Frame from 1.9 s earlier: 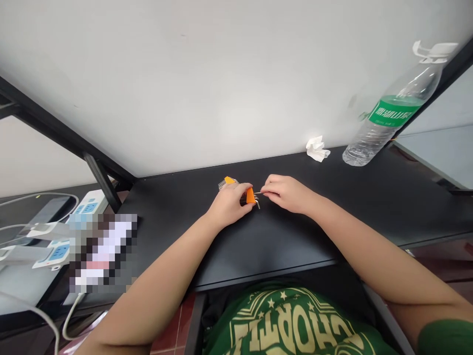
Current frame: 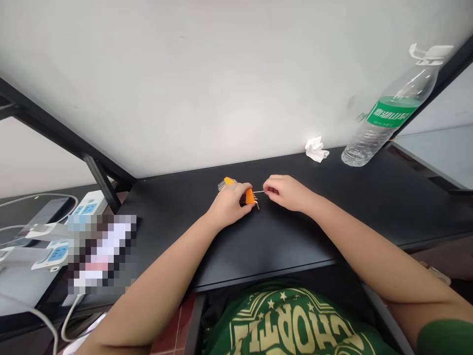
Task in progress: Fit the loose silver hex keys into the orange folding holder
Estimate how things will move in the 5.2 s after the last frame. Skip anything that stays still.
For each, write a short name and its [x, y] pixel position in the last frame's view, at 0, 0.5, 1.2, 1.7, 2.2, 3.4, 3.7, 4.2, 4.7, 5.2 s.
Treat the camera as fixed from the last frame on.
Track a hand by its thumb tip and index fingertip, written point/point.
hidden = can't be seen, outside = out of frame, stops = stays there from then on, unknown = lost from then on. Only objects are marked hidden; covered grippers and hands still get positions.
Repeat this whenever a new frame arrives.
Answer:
orange hex key holder: [250, 197] [254, 199] [252, 197] [252, 198] [251, 198] [251, 198] [251, 199] [252, 198] [252, 199] [259, 204]
left hand: [249, 204]/[253, 189] [254, 206]/[258, 194] [253, 204]/[254, 188] [253, 204]/[254, 189] [251, 204]/[255, 190] [251, 205]/[255, 190] [251, 205]/[255, 191] [252, 205]/[255, 191] [252, 206]/[256, 192] [259, 210]/[262, 197]
right hand: [268, 191]/[267, 196] [258, 197]/[260, 197] [275, 188]/[273, 192] [277, 191]/[277, 195] [270, 194]/[270, 197] [265, 194]/[265, 199] [265, 193]/[266, 197] [266, 191]/[266, 196] [266, 192]/[267, 197] [258, 199]/[265, 196]

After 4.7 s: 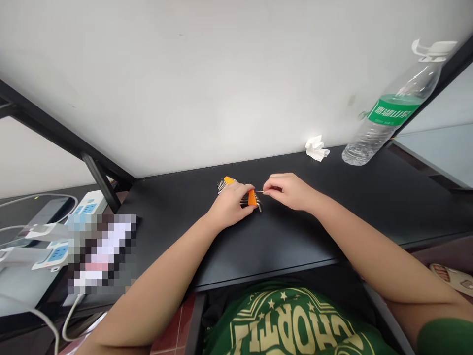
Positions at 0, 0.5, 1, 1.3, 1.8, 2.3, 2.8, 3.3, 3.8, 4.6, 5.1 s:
orange hex key holder: [252, 198] [259, 203] [252, 197] [252, 195] [252, 197] [252, 197] [253, 198] [258, 199] [254, 195] [254, 197] [266, 176]
tiny silver hex key: hidden hidden [268, 184] [270, 191] [258, 188] [259, 190] [258, 189] hidden hidden hidden hidden
left hand: [252, 205]/[256, 191] [259, 209]/[262, 196] [254, 203]/[258, 187] [253, 203]/[255, 185] [252, 203]/[254, 187] [252, 203]/[255, 188] [254, 204]/[258, 190] [260, 205]/[261, 190] [255, 201]/[254, 185] [250, 202]/[254, 192] [235, 189]/[228, 182]
right hand: [267, 191]/[267, 196] [258, 199]/[265, 195] [268, 189]/[275, 189] [277, 197]/[278, 196] [268, 191]/[266, 195] [268, 191]/[266, 196] [266, 190]/[262, 196] [256, 190]/[262, 194] [260, 205]/[260, 199] [257, 204]/[250, 189] [270, 181]/[264, 176]

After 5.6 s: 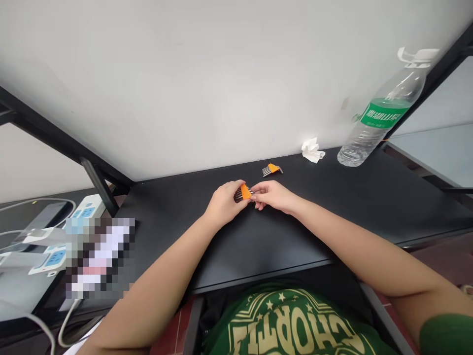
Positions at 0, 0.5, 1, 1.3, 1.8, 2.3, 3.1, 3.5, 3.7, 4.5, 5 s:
bunch of large silver hex keys: hidden hidden hidden hidden [254, 194] [258, 195] [258, 192] [254, 184] [253, 184] [263, 192] [258, 195]
left hand: [247, 199]/[245, 185] [247, 198]/[245, 185] [248, 200]/[247, 188] [250, 201]/[249, 192] [249, 201]/[248, 193] [250, 202]/[249, 189] [253, 203]/[251, 192] [248, 199]/[245, 192] [244, 198]/[242, 193] [240, 197]/[238, 192] [243, 200]/[242, 191]
right hand: [248, 198]/[247, 195] [249, 198]/[251, 194] [256, 199]/[253, 198] [258, 199]/[258, 198] [255, 199]/[255, 197] [255, 188]/[258, 198] [259, 191]/[264, 200] [258, 179]/[264, 190] [259, 177]/[266, 187] [271, 187]/[281, 194] [269, 196]/[269, 195]

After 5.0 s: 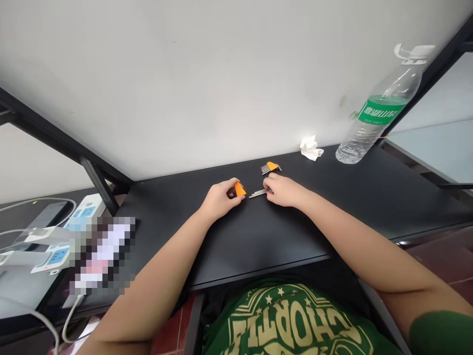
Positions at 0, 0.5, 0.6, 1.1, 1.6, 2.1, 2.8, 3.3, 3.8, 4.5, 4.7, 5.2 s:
orange hex key holder: [240, 190] [250, 194] [251, 195] [249, 195] [239, 189] [241, 191] [242, 191] [242, 192] [242, 192] [238, 191] stops
bunch of small silver hex keys: hidden hidden hidden [254, 188] [260, 184] [264, 185] [265, 184] [262, 186] hidden hidden hidden hidden
large silver hex key: hidden hidden hidden hidden hidden hidden hidden hidden [256, 199] [258, 200] [258, 203] [252, 189]
left hand: [242, 197]/[242, 189] [253, 203]/[253, 189] [255, 204]/[255, 190] [251, 203]/[251, 191] [242, 196]/[240, 185] [243, 198]/[241, 186] [243, 198]/[242, 186] [243, 199]/[243, 186] [244, 199]/[243, 187] [239, 199]/[241, 183] stops
right hand: [269, 193]/[268, 192] [252, 192]/[252, 195] [252, 192]/[255, 197] [255, 188]/[263, 194] [265, 182]/[270, 186] [272, 186]/[280, 190] [275, 181]/[274, 184] [269, 186]/[266, 185] [268, 195]/[266, 193] [270, 197]/[270, 200] [271, 198]/[270, 201] [264, 187]/[263, 193]

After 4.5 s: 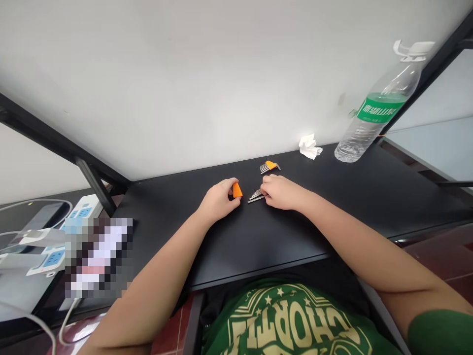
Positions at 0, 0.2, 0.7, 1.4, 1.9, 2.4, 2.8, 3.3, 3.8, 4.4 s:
large silver hex key: [256, 199] [257, 203] [250, 189] [255, 198] [251, 200] [248, 197] [248, 198] [249, 200] [251, 201] hidden
silver hex key: hidden hidden hidden hidden hidden [260, 199] [250, 191] [251, 192] [252, 194] [251, 197]
left hand: [237, 199]/[240, 183] [238, 198]/[239, 183] [239, 196]/[239, 180] [246, 198]/[247, 183] [243, 200]/[246, 183] [241, 198]/[242, 183] [241, 199]/[242, 185] [244, 201]/[244, 187] stops
right hand: [268, 196]/[269, 200] [269, 198]/[269, 200] [262, 187]/[261, 193] [250, 196]/[250, 195] [253, 195]/[254, 196] [272, 197]/[272, 199] [263, 188]/[262, 193] [263, 188]/[257, 195] [261, 191]/[257, 196] [250, 203]/[251, 199]

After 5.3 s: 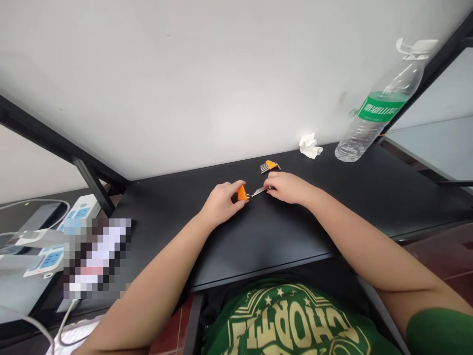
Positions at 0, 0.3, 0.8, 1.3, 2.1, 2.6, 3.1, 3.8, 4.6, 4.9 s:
left hand: [245, 200]/[247, 185] [245, 199]/[247, 185] [244, 199]/[245, 185] [248, 202]/[247, 188] [253, 206]/[254, 193] [247, 201]/[248, 186] stops
right hand: [270, 190]/[268, 192] [272, 194]/[274, 197] [263, 187]/[261, 192] [263, 188]/[257, 195] [252, 200]/[254, 200] [270, 188]/[269, 191] [271, 187]/[268, 189] [274, 189]/[275, 194] [272, 190]/[272, 193] [275, 194]/[276, 197]

